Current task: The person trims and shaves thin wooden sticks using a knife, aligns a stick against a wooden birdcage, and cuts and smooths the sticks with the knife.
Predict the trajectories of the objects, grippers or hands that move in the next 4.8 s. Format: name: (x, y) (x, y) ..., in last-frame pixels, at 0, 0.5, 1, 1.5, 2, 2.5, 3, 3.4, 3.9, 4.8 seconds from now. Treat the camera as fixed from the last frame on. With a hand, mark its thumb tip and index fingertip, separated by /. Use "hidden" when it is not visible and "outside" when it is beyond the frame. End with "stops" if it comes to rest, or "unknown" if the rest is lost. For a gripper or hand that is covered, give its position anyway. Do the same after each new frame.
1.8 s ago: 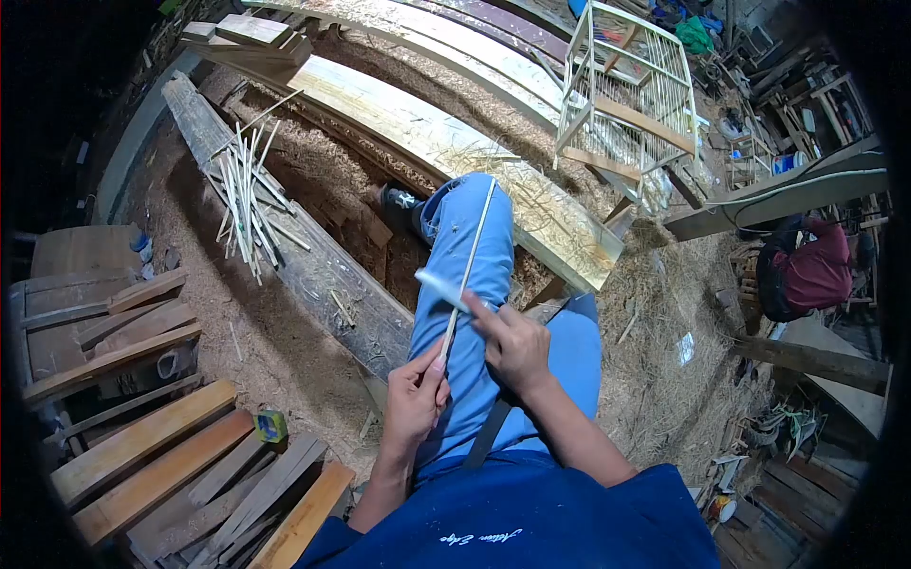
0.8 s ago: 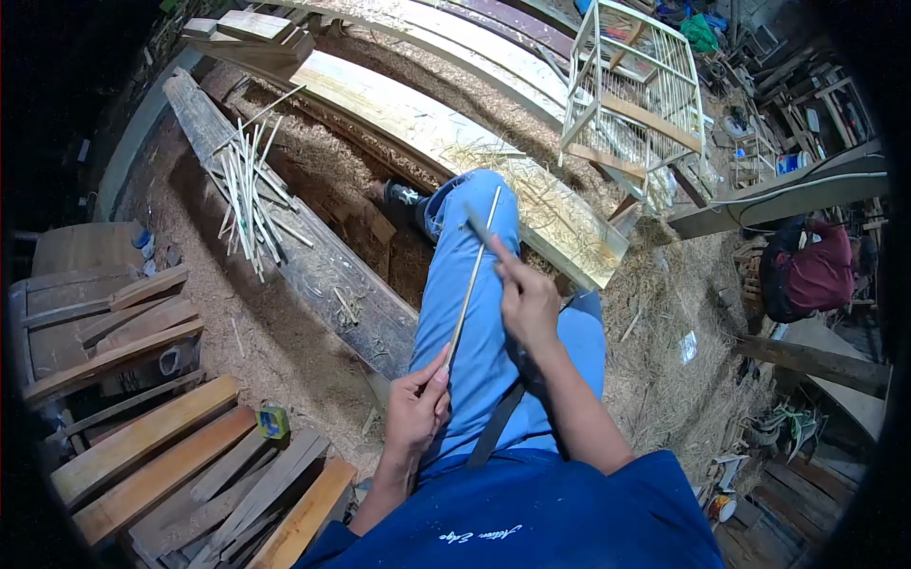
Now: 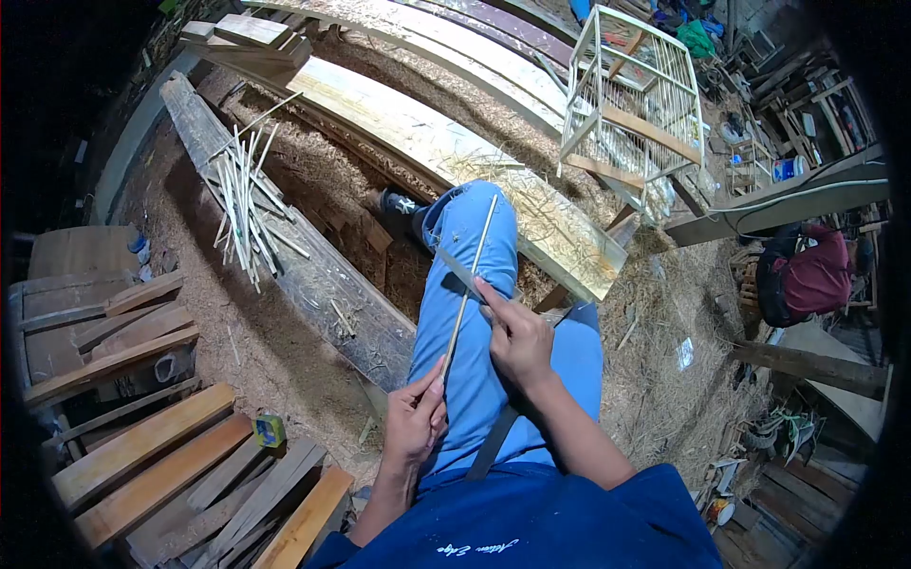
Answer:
thin wooden stick: (468, 289) (471, 299) (467, 293) (494, 303) (524, 293) (602, 239) (654, 78) (662, 83) (671, 87) (672, 89)
knife with steel blade: (474, 284) (504, 243) (484, 287) (553, 212) (644, 236) (703, 219) (644, 253) (638, 237) stops
left hand: (442, 383)/(447, 361) (443, 389)/(447, 368) (438, 388)/(445, 366) (441, 394)/(456, 376) (430, 356)/(442, 334) (514, 272)/(517, 276) (629, 139)/(624, 147) (658, 132)/(647, 130) (670, 142)/(654, 116) (667, 150)/(655, 128)
right hand: (495, 316)/(481, 283) (521, 266)/(510, 244) (501, 313)/(491, 284) (549, 227)/(531, 235) (622, 231)/(612, 244) (688, 211)/(673, 213) (636, 252)/(619, 248) (636, 244)/(615, 239) (639, 242)/(618, 235) (643, 239)/(616, 232)

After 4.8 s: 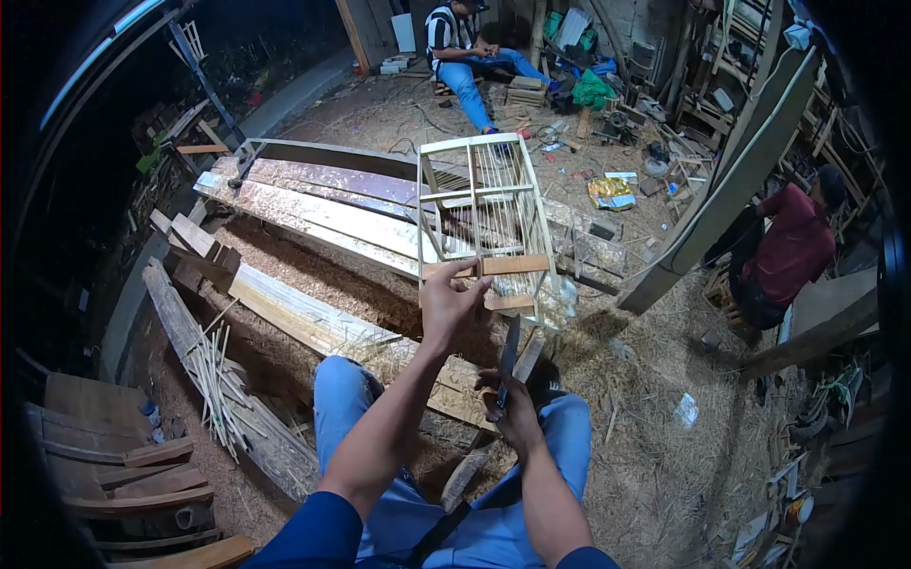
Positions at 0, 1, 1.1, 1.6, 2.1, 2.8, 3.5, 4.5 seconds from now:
thin wooden stick: (474, 213) (398, 270) (370, 294) (319, 372) (317, 381) (325, 385) (323, 392) (329, 413)
knife with steel blade: (507, 366) (479, 380) (461, 383) (347, 417) (330, 433) (339, 435) (333, 437) (368, 432)
left hand: (488, 281)/(475, 263) (395, 343)/(398, 322) (367, 372)/(372, 350) (311, 437)/(322, 422) (316, 444)/(326, 437) (324, 449)/(327, 440) (322, 457)/(324, 446) (321, 479)/(326, 461)
right hand: (508, 372)/(482, 375) (494, 380)/(469, 373) (466, 393)/(459, 374) (349, 426)/(341, 408) (346, 448)/(324, 428) (359, 451)/(335, 427) (354, 457)/(328, 433) (365, 450)/(371, 417)

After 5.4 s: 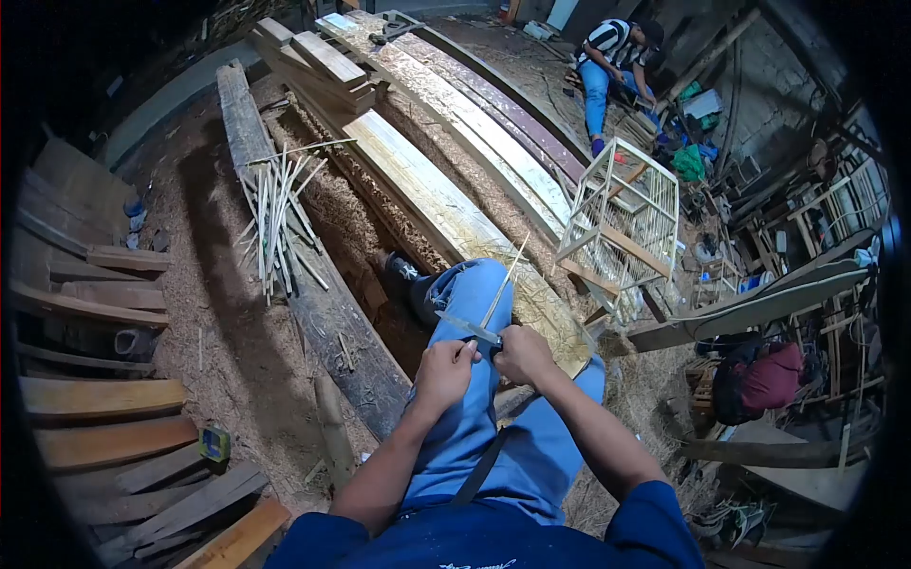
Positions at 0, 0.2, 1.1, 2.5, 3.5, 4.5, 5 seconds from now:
thin wooden stick: (498, 294) (490, 293) (473, 319) (483, 322) (481, 337) (485, 319) (502, 302)
knife with steel blade: (483, 334) (480, 334) (474, 325) (482, 340) (488, 332) (484, 339) (475, 354)
left hand: (473, 343)/(473, 357) (466, 342)/(467, 355) (447, 375)/(453, 398) (452, 395)/(453, 410) (449, 410)/(448, 421) (453, 384)/(455, 400) (464, 360)/(475, 380)

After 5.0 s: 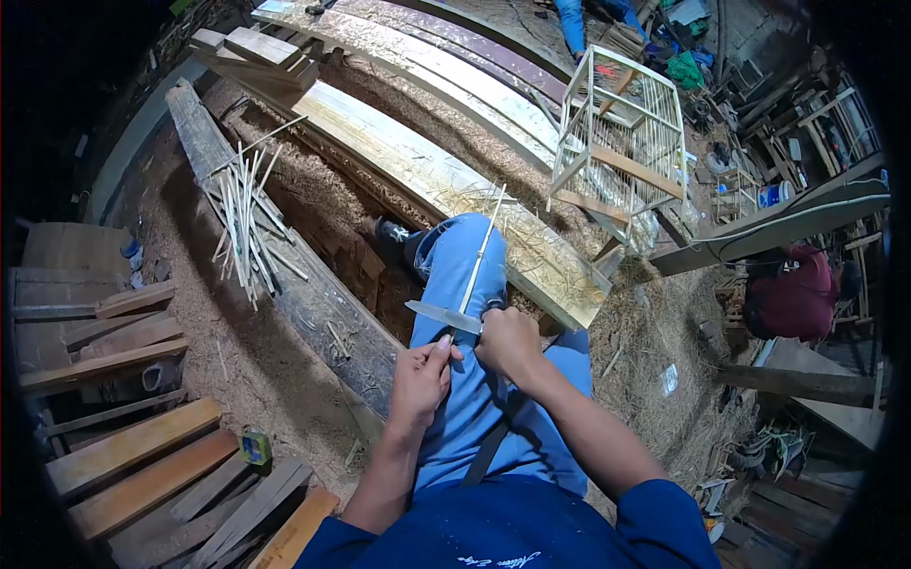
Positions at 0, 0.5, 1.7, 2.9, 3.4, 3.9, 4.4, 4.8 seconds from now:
thin wooden stick: (478, 262) (466, 285) (472, 281) (458, 318) (472, 277) (455, 315) (483, 249) (485, 259)
knife with steel blade: (464, 323) (477, 306) (469, 319) (488, 297) (482, 288) (506, 248) (478, 292) (479, 304)
left hand: (444, 338)/(461, 359) (434, 357)/(453, 378) (437, 350)/(456, 377) (420, 401)/(430, 406) (438, 353)/(449, 358) (425, 389)/(433, 393) (460, 311)/(455, 310) (465, 323)/(458, 322)
right hand: (487, 339)/(494, 335) (497, 327)/(501, 323) (490, 341)/(499, 336) (506, 320)/(513, 313) (503, 310)/(509, 306) (512, 269)/(519, 268) (498, 318)/(505, 308) (497, 326)/(503, 320)

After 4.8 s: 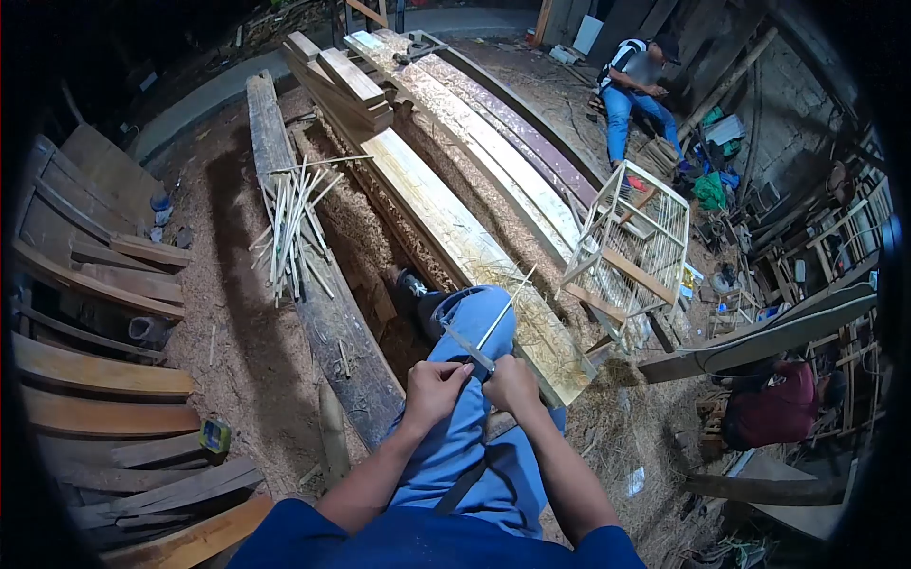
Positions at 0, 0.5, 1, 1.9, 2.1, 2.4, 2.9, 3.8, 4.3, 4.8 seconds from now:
thin wooden stick: (498, 319) (481, 339) (488, 324) (476, 340) (484, 326) (488, 321) (467, 338) (487, 328) (483, 324) (449, 371)
knife with steel blade: (481, 358) (506, 335) (474, 364) (493, 348) (474, 370) (468, 378) (482, 362) (466, 378) (458, 365) (460, 356)
left hand: (469, 366)/(463, 365) (442, 394)/(437, 392) (453, 377)/(453, 387) (436, 397)/(439, 404) (447, 381)/(449, 390) (451, 380)/(449, 391) (429, 404)/(431, 409) (447, 377)/(448, 384) (443, 385)/(445, 372) (397, 444)/(399, 427)
right hand: (492, 380)/(498, 377) (508, 362)/(516, 361) (487, 392)/(496, 383) (499, 372)/(503, 370) (488, 393)/(494, 389) (480, 397)/(488, 392) (485, 380)/(490, 382) (474, 401)/(468, 372) (467, 394)/(462, 362) (465, 386)/(465, 354)

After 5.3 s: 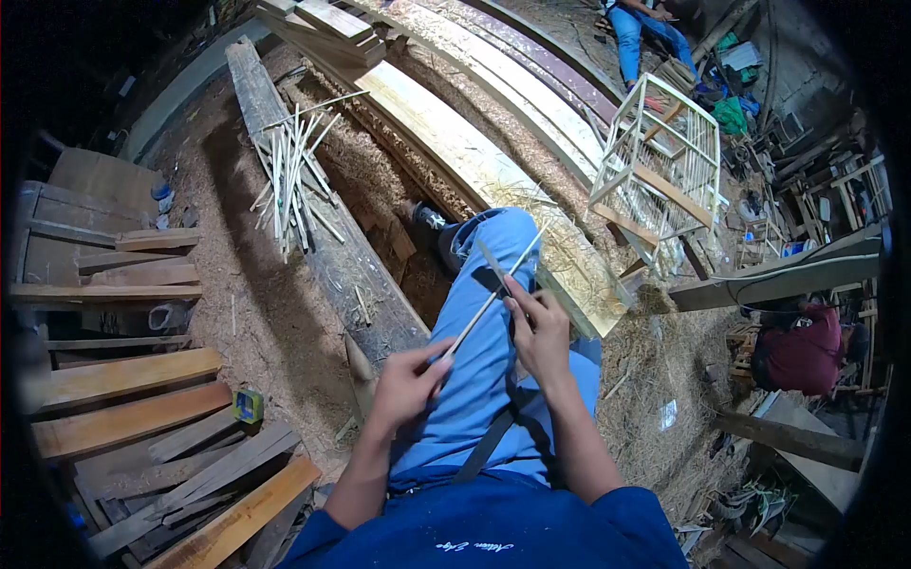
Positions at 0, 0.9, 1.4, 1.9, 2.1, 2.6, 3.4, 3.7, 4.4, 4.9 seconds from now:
thin wooden stick: (495, 292) (521, 256) (480, 310) (511, 260) (520, 244) (484, 295) (525, 240) (502, 261) (465, 308) (516, 249)
knife with steel blade: (504, 279) (506, 276) (526, 253) (506, 282) (498, 289) (504, 280) (500, 290) (492, 288) (546, 271) (521, 295)
left hand: (449, 361)/(451, 344) (474, 310)/(480, 297) (418, 383)/(428, 369) (464, 326)/(470, 315) (472, 315)/(477, 301) (430, 375)/(431, 358) (482, 310)/(480, 291) (455, 340)/(454, 321) (415, 389)/(420, 377) (477, 317)/(475, 303)
right hand: (511, 305)/(510, 279) (508, 294)/(514, 279) (526, 275)/(531, 263) (512, 300)/(516, 285) (507, 310)/(511, 295) (508, 298)/(512, 287) (511, 308)/(512, 298) (502, 306)/(506, 293) (549, 275)/(552, 261) (525, 308)/(526, 285)

